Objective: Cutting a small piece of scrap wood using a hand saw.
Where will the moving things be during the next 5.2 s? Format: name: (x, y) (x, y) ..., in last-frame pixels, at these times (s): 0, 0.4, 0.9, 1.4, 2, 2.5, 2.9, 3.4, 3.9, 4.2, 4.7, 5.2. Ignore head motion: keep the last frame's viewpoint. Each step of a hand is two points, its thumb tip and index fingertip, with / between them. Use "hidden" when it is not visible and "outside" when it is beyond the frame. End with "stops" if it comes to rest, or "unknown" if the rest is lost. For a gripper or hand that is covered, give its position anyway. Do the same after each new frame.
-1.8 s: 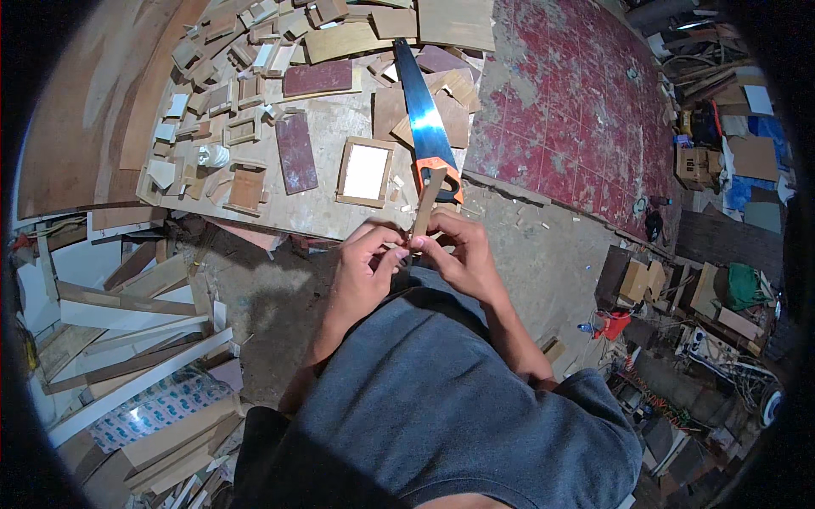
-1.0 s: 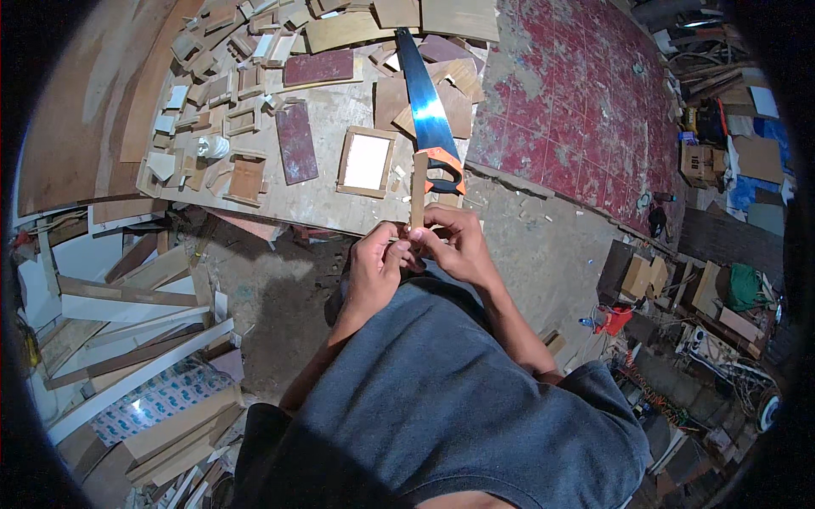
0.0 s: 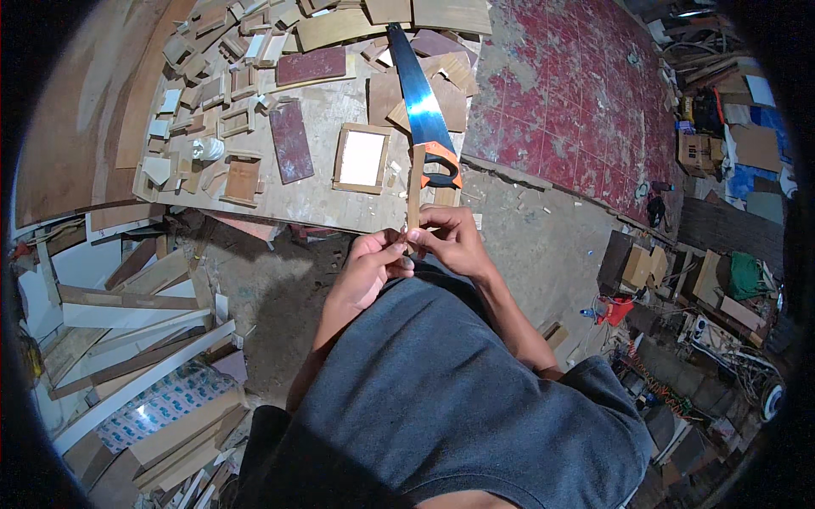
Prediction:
thin wooden strip: (415, 195) (422, 191) (410, 198) (408, 193) (416, 187) (403, 198) (404, 198) (401, 204) (399, 207) (370, 240) (349, 248) (353, 235)
left hand: (399, 239)/(409, 235) (394, 249)/(401, 239) (404, 238)/(403, 231) (404, 226)/(408, 224) (410, 258)/(413, 251) (407, 257)/(413, 257) (402, 253)/(406, 246) (407, 250)/(410, 249) (378, 240)/(387, 241) (358, 229)/(357, 220) (354, 245)/(353, 233) (359, 230)/(358, 220)
right hand: (409, 232)/(408, 235) (412, 231)/(412, 232) (414, 241)/(416, 240) (412, 241)/(416, 233) (418, 234)/(424, 224) (414, 244)/(416, 235) (414, 242)/(418, 234) (412, 245)/(416, 235) (411, 248)/(415, 240) (404, 256)/(406, 253) (389, 255)/(391, 253) (391, 246)/(394, 244)

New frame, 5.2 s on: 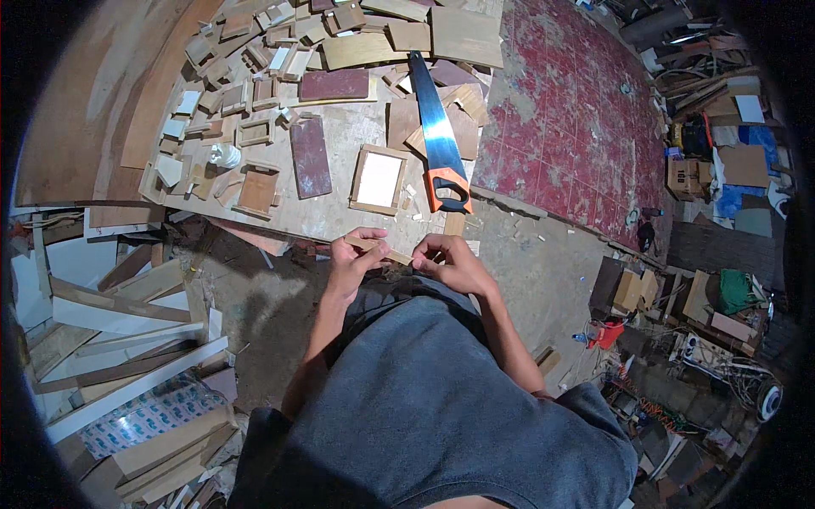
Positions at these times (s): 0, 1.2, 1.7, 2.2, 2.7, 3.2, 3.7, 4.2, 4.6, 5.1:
thin wooden strip: (379, 251) (375, 240) (370, 228) (373, 215) stops
small thin metal blade: hidden (398, 253) (388, 239) hidden hidden hidden hidden hidden hidden hidden
left hand: (386, 246)/(384, 236) (377, 236)/(378, 233) (371, 223)/(375, 224) (371, 210)/(373, 218) (350, 210)/(347, 211) (348, 209)/(346, 211) (348, 210)/(345, 211) (351, 208)/(346, 210) stops
right hand: (416, 262)/(418, 261) (411, 247)/(413, 241) (400, 239)/(403, 236) (403, 216)/(405, 217) stops

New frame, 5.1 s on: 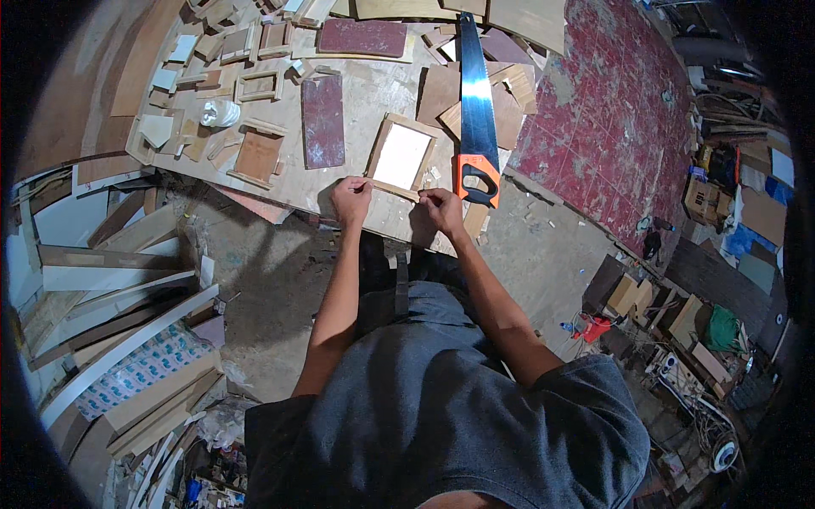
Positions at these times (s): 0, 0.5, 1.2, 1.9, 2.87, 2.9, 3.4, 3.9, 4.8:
left hand: (371, 182)/(364, 181) (370, 182)/(363, 181) (367, 183)/(362, 181) (374, 183)/(365, 182) (394, 188)/(369, 185) (394, 188)/(369, 185) (382, 186)/(364, 185) stops

